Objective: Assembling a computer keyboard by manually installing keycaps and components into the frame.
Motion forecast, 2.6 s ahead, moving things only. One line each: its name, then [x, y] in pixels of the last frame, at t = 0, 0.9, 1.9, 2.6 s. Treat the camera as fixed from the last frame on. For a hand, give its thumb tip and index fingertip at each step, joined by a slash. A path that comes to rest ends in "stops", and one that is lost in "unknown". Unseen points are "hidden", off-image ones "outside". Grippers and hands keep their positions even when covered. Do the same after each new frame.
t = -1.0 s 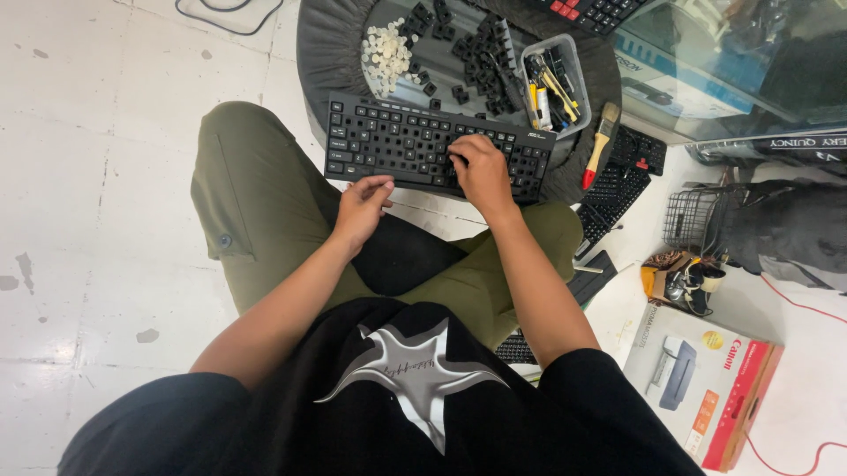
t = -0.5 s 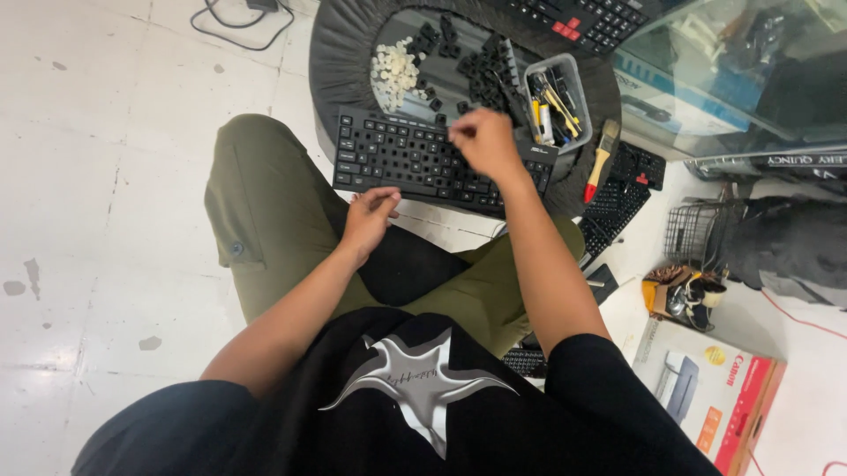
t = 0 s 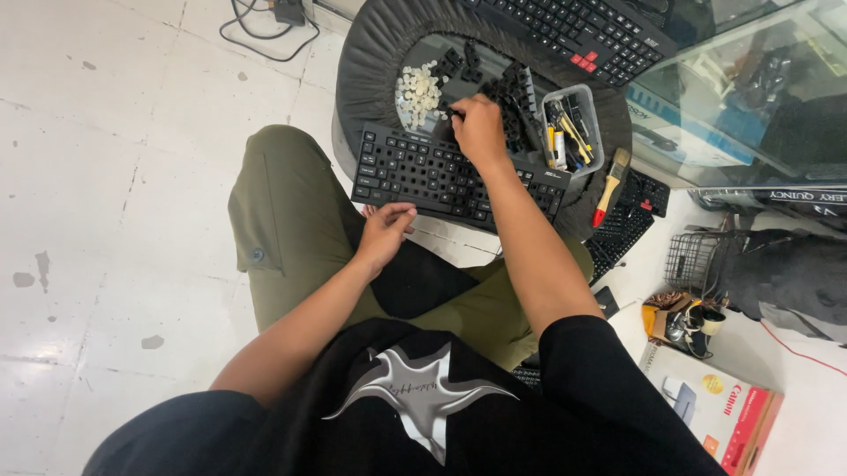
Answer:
black keyboard with missing keycaps: [458, 181] [464, 158] [471, 170] [490, 186]
small bunch of black keycaps: [453, 114] [489, 158] [502, 198] [449, 217]
left hand: [415, 211]/[413, 207] [435, 186]/[423, 177] [386, 172]/[366, 156] [433, 212]/[437, 186]
right hand: [455, 118]/[453, 107] [494, 160]/[492, 150] [508, 199]/[506, 190] [455, 215]/[456, 207]

